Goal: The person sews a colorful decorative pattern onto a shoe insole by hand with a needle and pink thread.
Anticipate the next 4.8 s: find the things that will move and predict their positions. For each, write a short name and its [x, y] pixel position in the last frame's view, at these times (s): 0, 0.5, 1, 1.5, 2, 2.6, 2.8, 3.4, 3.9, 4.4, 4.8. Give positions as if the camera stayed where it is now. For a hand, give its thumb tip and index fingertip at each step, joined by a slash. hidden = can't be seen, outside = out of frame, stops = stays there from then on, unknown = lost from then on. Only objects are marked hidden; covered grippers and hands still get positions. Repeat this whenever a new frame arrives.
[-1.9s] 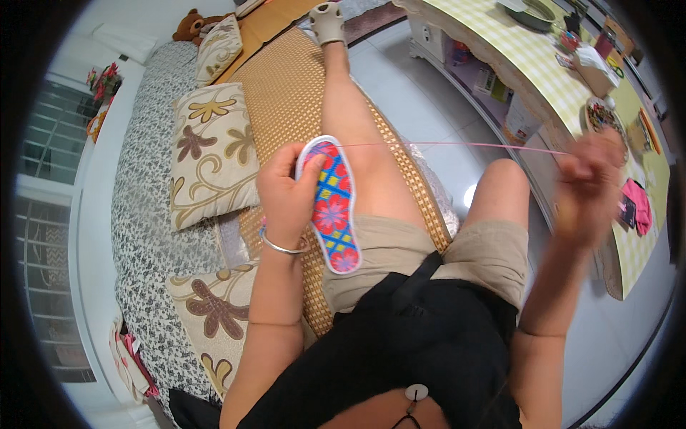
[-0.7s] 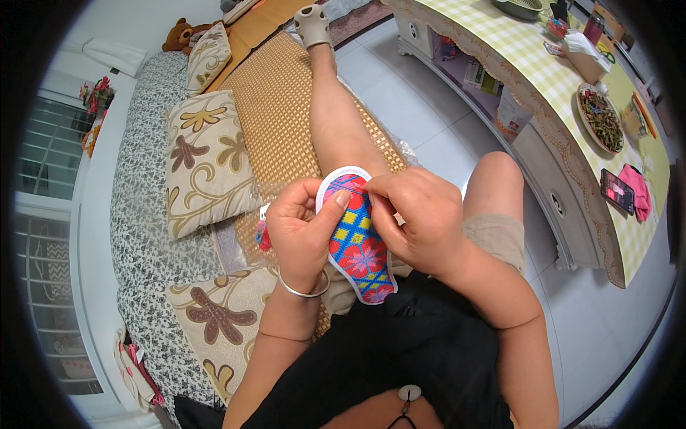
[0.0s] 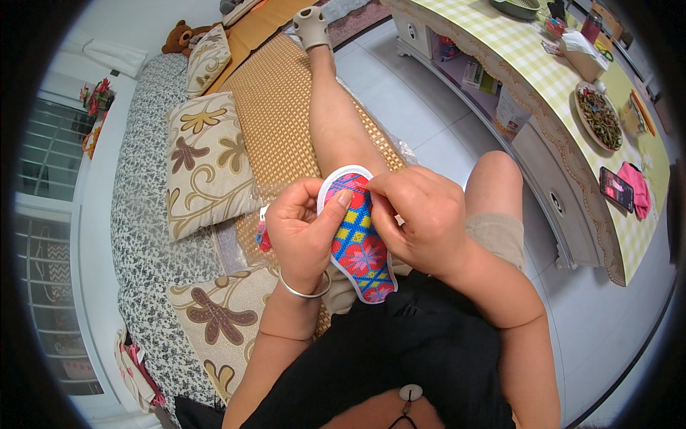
colorful embroidered shoe insole: [358, 234] [365, 236] [365, 228] [367, 229] [355, 233] [319, 249] [328, 248] [327, 251] [348, 235] [350, 216] [269, 215]
sewing needle with pink thread: [366, 189] [363, 192] [378, 195] [380, 184] [428, 170] [364, 181] [334, 186] [312, 192] [370, 168] [349, 159] [606, 174]
left hand: [344, 193]/[340, 192] [357, 197]/[349, 202] [355, 200]/[348, 200] [359, 209]/[356, 203] [331, 203]/[329, 205] [291, 184]/[297, 188] [317, 177]/[321, 187] [316, 186]/[328, 195] [341, 172]/[349, 164] [338, 161]/[336, 157] [249, 175]/[246, 178]
right hand: [377, 196]/[382, 191] [377, 197]/[378, 190] [386, 204]/[395, 202] [390, 191]/[385, 188] [476, 135]/[472, 126] [499, 146]/[493, 139] [362, 182]/[357, 174] [330, 194]/[322, 186] [369, 168]/[360, 166] [372, 166]/[367, 154] [639, 167]/[639, 168]

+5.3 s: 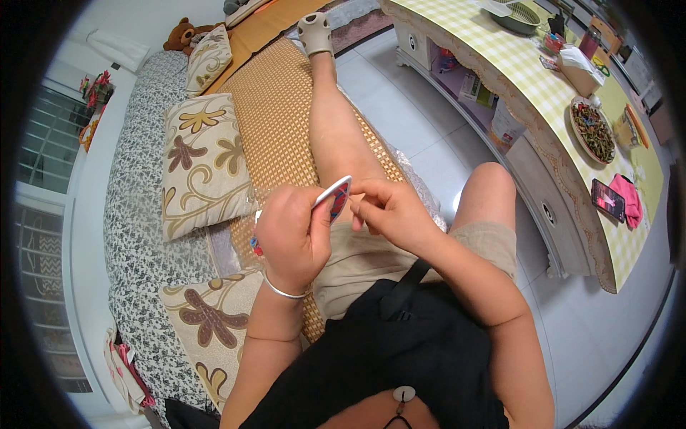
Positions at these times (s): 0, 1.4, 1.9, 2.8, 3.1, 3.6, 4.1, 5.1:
colorful embroidered shoe insole: [337, 199] [344, 222] [288, 204] [355, 231] [360, 230] [359, 228] [361, 228] [369, 228]
sewing needle with pink thread: [352, 196] [421, 200] [533, 214] [436, 172] [359, 183] [358, 180] [360, 182] [367, 191]
left hand: [327, 197]/[324, 198] [364, 252]/[372, 248] [301, 221]/[304, 214] [332, 185]/[329, 188] [340, 184]/[340, 187] [341, 183]/[341, 187] [343, 184]/[343, 187] [356, 194]/[349, 195]
right hand: [360, 202]/[349, 192] [434, 202]/[427, 196] [584, 199]/[573, 178] [457, 178]/[454, 166] [378, 190]/[374, 182] [375, 190]/[376, 180] [376, 188]/[375, 180] [378, 193]/[386, 187]

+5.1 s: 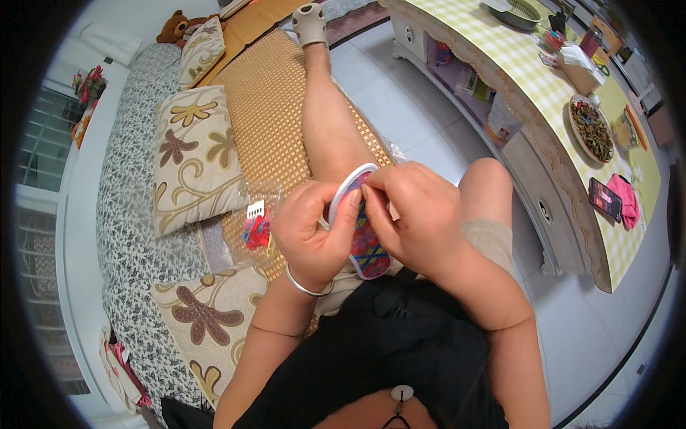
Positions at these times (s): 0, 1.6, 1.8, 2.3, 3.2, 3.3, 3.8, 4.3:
colorful embroidered shoe insole: [362, 225] [309, 248] [311, 249] [312, 249] [336, 237] [338, 238] [251, 217] [344, 226]
sewing needle with pink thread: [361, 187] [302, 197] [304, 199] [306, 199] [343, 166] [340, 176] [591, 183] [359, 179]
left hand: [350, 190]/[342, 191] [302, 184]/[301, 198] [306, 189]/[309, 201] [306, 191]/[315, 200] [342, 173]/[340, 166] [344, 172]/[344, 171] [229, 176]/[224, 179] [331, 180]/[324, 183]
right hand: [373, 189]/[381, 183] [334, 193]/[326, 185] [326, 195]/[319, 191] [328, 196]/[321, 191] [364, 173]/[360, 151] [360, 175]/[356, 160] [649, 197]/[651, 192] [373, 187]/[375, 180]

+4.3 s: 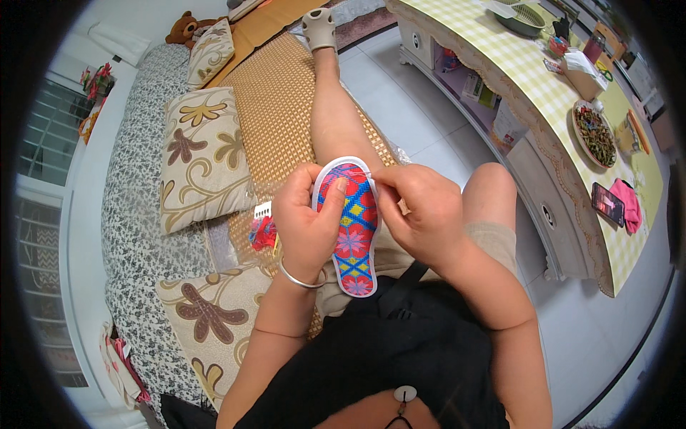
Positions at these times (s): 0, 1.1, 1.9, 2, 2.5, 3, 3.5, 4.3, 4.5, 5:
colorful embroidered shoe insole: [353, 225] [357, 211] [358, 218] [363, 230] [355, 230] [274, 244] [325, 250] [340, 245] [346, 246] [355, 237]
sewing needle with pink thread: [368, 179] [362, 184] [386, 190] [377, 197] [428, 172] [519, 189] [334, 194] [363, 189] [377, 192] [390, 162]
left hand: [341, 180]/[334, 183] [353, 187]/[344, 190] [349, 197]/[342, 191] [359, 205]/[353, 200] [337, 202]/[330, 202] [260, 181]/[263, 190] [330, 194]/[333, 204] [343, 184]/[357, 188] [358, 184]/[370, 185] [366, 177]/[370, 169]
right hand: [382, 187]/[384, 180] [373, 195]/[374, 188] [390, 185]/[393, 171] [385, 193]/[378, 185] [461, 143]/[459, 135] [550, 159]/[548, 153] [354, 198]/[348, 192] [375, 187]/[370, 185] [378, 187]/[372, 187] [395, 167]/[394, 156]

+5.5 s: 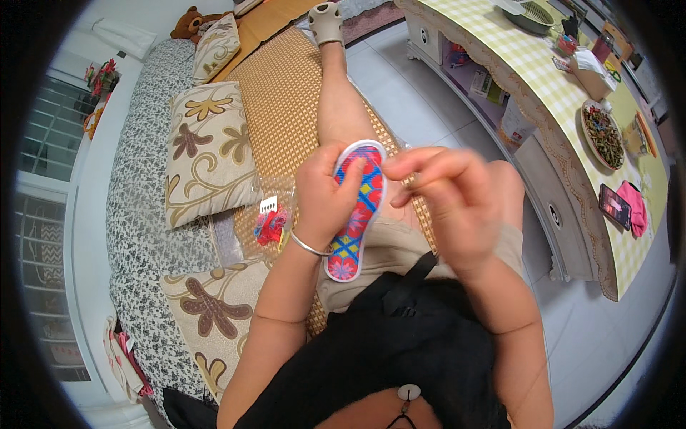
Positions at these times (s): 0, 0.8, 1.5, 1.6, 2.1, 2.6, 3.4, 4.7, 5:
colorful embroidered shoe insole: [358, 210] [356, 225] [363, 229] [365, 229] [367, 230] [377, 184] [363, 232] [360, 224] [352, 233]
sewing needle with pink thread: [398, 187] [399, 169] [361, 172] [362, 172] [361, 175] [387, 188] [374, 189] [420, 157] [373, 173]
left hand: [360, 161]/[352, 157] [337, 174]/[332, 173] [347, 177]/[342, 176] [348, 178]/[342, 180] [354, 185]/[347, 185] [369, 198]/[370, 194] [363, 207]/[360, 203] [353, 172]/[354, 171] [335, 174]/[340, 184]
right hand: [424, 179]/[419, 177] [409, 177]/[410, 166] [375, 182]/[377, 171] [374, 184]/[378, 175] [375, 184]/[373, 176] [387, 188]/[388, 183] [389, 196]/[378, 191] [430, 158]/[426, 158] [389, 175]/[386, 171]

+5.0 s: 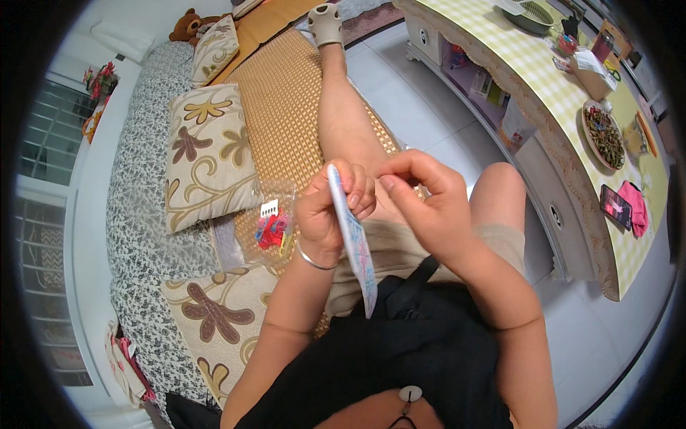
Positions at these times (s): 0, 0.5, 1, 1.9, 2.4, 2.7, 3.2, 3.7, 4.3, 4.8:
colorful embroidered shoe insole: [355, 239] [342, 248] [347, 247] [372, 250] [371, 240] [286, 217] [363, 233] [367, 235] [370, 239] [380, 222]
sewing needle with pink thread: [375, 178] [337, 202] [346, 200] [405, 191] [376, 192] [573, 168] [423, 172] [368, 180] [370, 183] [376, 183]
left hand: [336, 180]/[342, 190] [335, 191]/[347, 204] [333, 191]/[347, 204] [384, 204]/[385, 202] [368, 185]/[363, 187] [257, 174]/[254, 178] [343, 180]/[339, 184] [352, 187]/[347, 189] [358, 195]/[353, 194] [368, 193]/[364, 190]
right hand: [391, 180]/[388, 176] [358, 205]/[362, 201] [368, 199]/[362, 193] [402, 192]/[396, 190] [393, 200]/[393, 186] [627, 169]/[629, 165] [437, 182]/[435, 169] [386, 189]/[384, 178] [377, 197]/[385, 192] [385, 189]/[393, 180]

